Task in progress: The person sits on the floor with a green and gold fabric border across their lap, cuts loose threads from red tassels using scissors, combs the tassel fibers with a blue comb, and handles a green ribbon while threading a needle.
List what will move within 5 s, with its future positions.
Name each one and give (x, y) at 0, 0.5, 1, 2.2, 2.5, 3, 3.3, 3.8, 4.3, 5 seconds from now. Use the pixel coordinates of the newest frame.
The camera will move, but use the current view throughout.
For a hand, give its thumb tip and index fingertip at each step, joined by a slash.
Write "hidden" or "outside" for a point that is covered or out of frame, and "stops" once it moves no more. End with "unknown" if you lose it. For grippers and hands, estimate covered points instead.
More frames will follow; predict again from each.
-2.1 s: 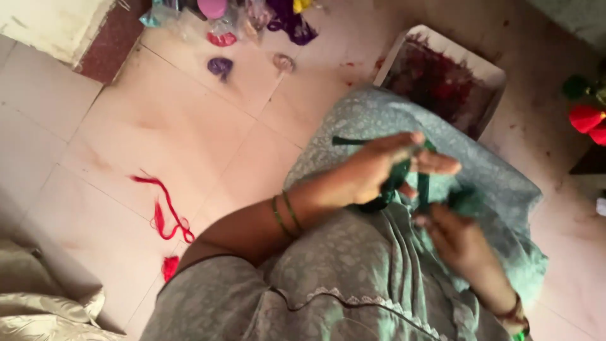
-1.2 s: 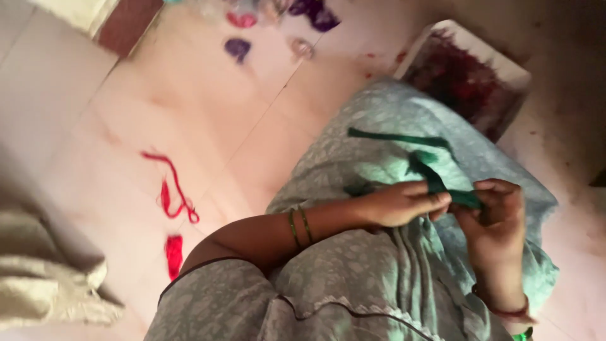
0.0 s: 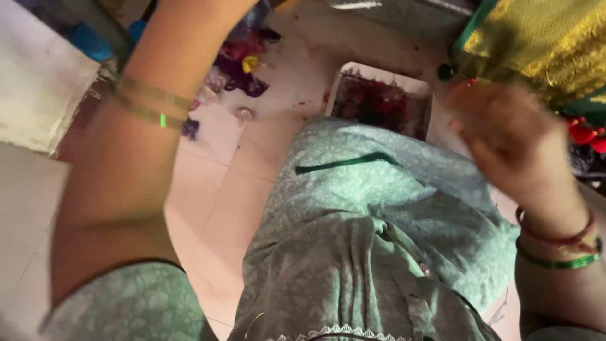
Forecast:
dark green thread bundle: hidden hidden (228, 38) (409, 171) (491, 210) (402, 246) (395, 247) (410, 257) (416, 197) (432, 197)
small clear plastic bag: hidden hidden hidden (466, 104) (462, 199) (432, 175) (406, 176) (403, 179) (416, 184) (433, 191)

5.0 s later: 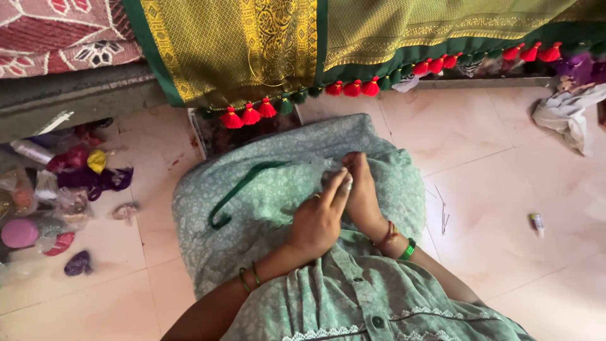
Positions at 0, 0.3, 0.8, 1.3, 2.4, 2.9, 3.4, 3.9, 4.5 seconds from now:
dark green thread bundle: (331, 180) (323, 190) (324, 180) (319, 179) (305, 199) (310, 196) (292, 181) (305, 206) (262, 189)
small clear plastic bag: (327, 176) (313, 171) (326, 178) (322, 168) (314, 198) (320, 196) (309, 189) (317, 209) (278, 192)
left hand: (335, 206)/(346, 176) (313, 204)/(315, 163) (330, 210)/(339, 176) (311, 193)/(322, 154) (316, 205)/(315, 190) (328, 204)/(325, 183) (314, 187)/(313, 178) (329, 223)/(327, 199) (288, 185)/(287, 178)
right hand: (341, 177)/(348, 163) (333, 198)/(330, 177) (336, 181)/(337, 166) (333, 186)/(335, 175) (351, 197)/(339, 192) (352, 203)/(351, 164) (391, 170)/(362, 140) (354, 227)/(329, 166) (357, 213)/(370, 140)

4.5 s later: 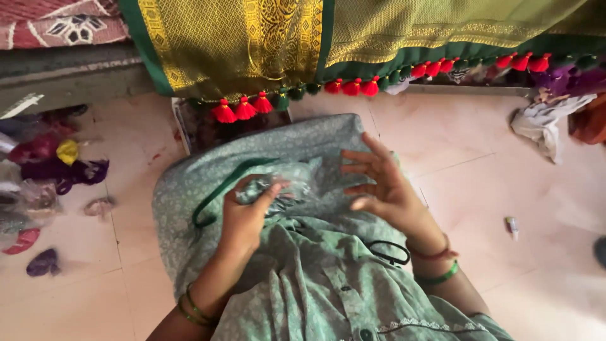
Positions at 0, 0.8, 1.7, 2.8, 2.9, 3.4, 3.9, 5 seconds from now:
dark green thread bundle: (254, 190) (453, 154) (449, 146) (321, 224) (308, 221) (294, 204) hidden (338, 255)
small clear plastic bag: (270, 192) (453, 153) (449, 146) (321, 224) (308, 221) (294, 206) hidden (336, 253)
left hand: (280, 186)/(278, 178) (273, 188)/(274, 183) (295, 208)/(296, 205) (312, 237)/(306, 232) (307, 229)/(302, 225) (281, 209)/(275, 223) outside (304, 233)/(306, 235)
right hand: (349, 211)/(360, 138) (434, 177)/(432, 175) (443, 152)/(437, 143) (327, 239)/(301, 212) (335, 224)/(317, 197) outside (423, 225)/(406, 221) (337, 209)/(313, 203)

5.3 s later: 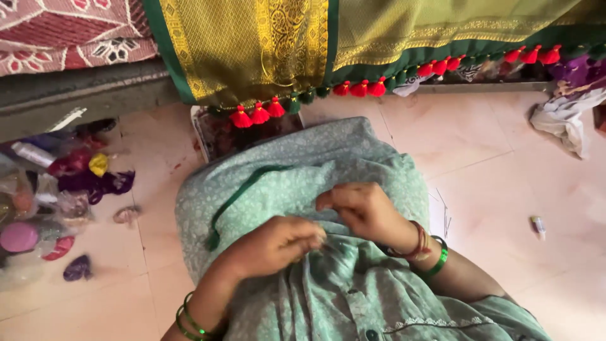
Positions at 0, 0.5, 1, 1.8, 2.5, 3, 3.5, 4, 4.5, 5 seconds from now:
dark green thread bundle: (333, 260) (286, 174) (317, 234) (277, 180) (295, 212) (246, 185) (75, 180) stops
small clear plastic bag: (333, 258) (284, 175) (315, 234) (277, 181) (293, 212) (245, 187) (75, 180) stops
ribbon-like length of green thread: (237, 193) (237, 193) (237, 193) (237, 193) (237, 193) (237, 193) (237, 193) (166, 182) (244, 178) (310, 150)
left hand: (303, 235)/(307, 237) (267, 192)/(274, 195) (292, 227)/(299, 227) (265, 200)/(273, 206) (281, 225)/(288, 227) (238, 202)/(246, 203) (102, 186)/(71, 182) (224, 189)/(209, 176) (269, 203)/(267, 201) (264, 170)/(258, 157)
right hand: (339, 214)/(318, 209) (337, 223)/(315, 219) (331, 207)/(314, 200) (307, 225)/(294, 222) (318, 216)/(307, 212) (313, 215)/(304, 210) (354, 187)/(347, 184) (331, 190)/(325, 186) (287, 212)/(279, 185) (340, 173)/(338, 177)

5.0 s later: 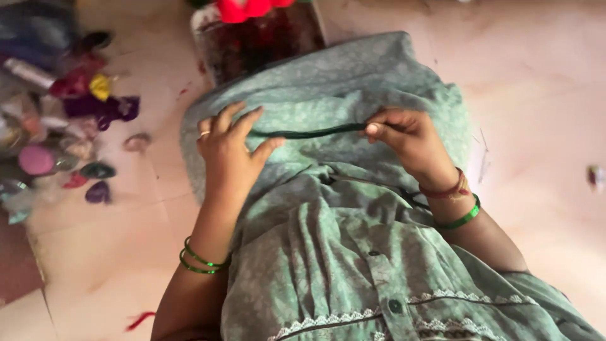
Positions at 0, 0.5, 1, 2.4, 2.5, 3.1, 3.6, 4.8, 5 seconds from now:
ribbon-like length of green thread: (311, 133) (426, 148) (584, 157) (441, 132) (440, 132) (438, 131) (424, 128) (178, 92) (206, 91)
blue comb: hidden hidden (532, 239) (486, 150) (532, 153) (503, 138) (482, 160) hidden hidden
left hand: (278, 137)/(269, 122) (386, 160)/(385, 153) (557, 150)/(552, 141) (382, 140)/(382, 148) (379, 141)/(379, 149) (383, 146)/(382, 152) (369, 143)/(370, 148) (189, 100)/(184, 104) (219, 71)/(208, 65)
right hand: (368, 130)/(365, 135) (420, 151)/(419, 150) (556, 186)/(554, 185) (477, 163)/(476, 138) (506, 160)/(517, 141) (495, 159)/(505, 142) (479, 165)/(490, 152) unknown

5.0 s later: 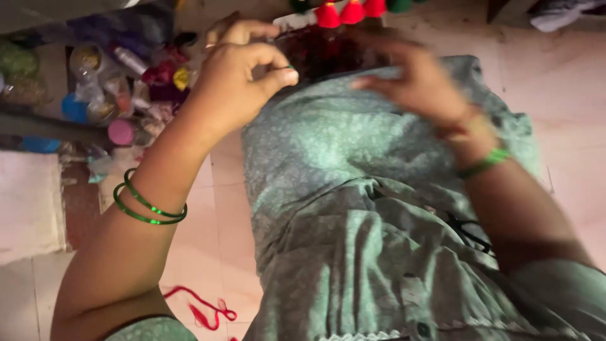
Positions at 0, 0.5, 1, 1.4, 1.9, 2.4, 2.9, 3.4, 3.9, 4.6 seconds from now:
ribbon-like length of green thread: (277, 93) (327, 100) (358, 110) (324, 74) (386, 60) (405, 46) (436, 131) (460, 195) (422, 112) (372, 88)
left hand: (290, 73)/(282, 67) (287, 79)/(302, 76) (321, 94)/(322, 99) (350, 60)/(332, 49) (425, 14)/(402, 30) unknown
right hand: (368, 84)/(366, 32) (378, 108)/(371, 111) (416, 105)/(410, 101) (418, 76)/(409, 65) (452, 18)/(398, 41) (452, 86)/(439, 90) (414, 132)/(413, 125) (465, 202)/(468, 198) (526, 266)/(530, 257) (482, 258)/(470, 252)

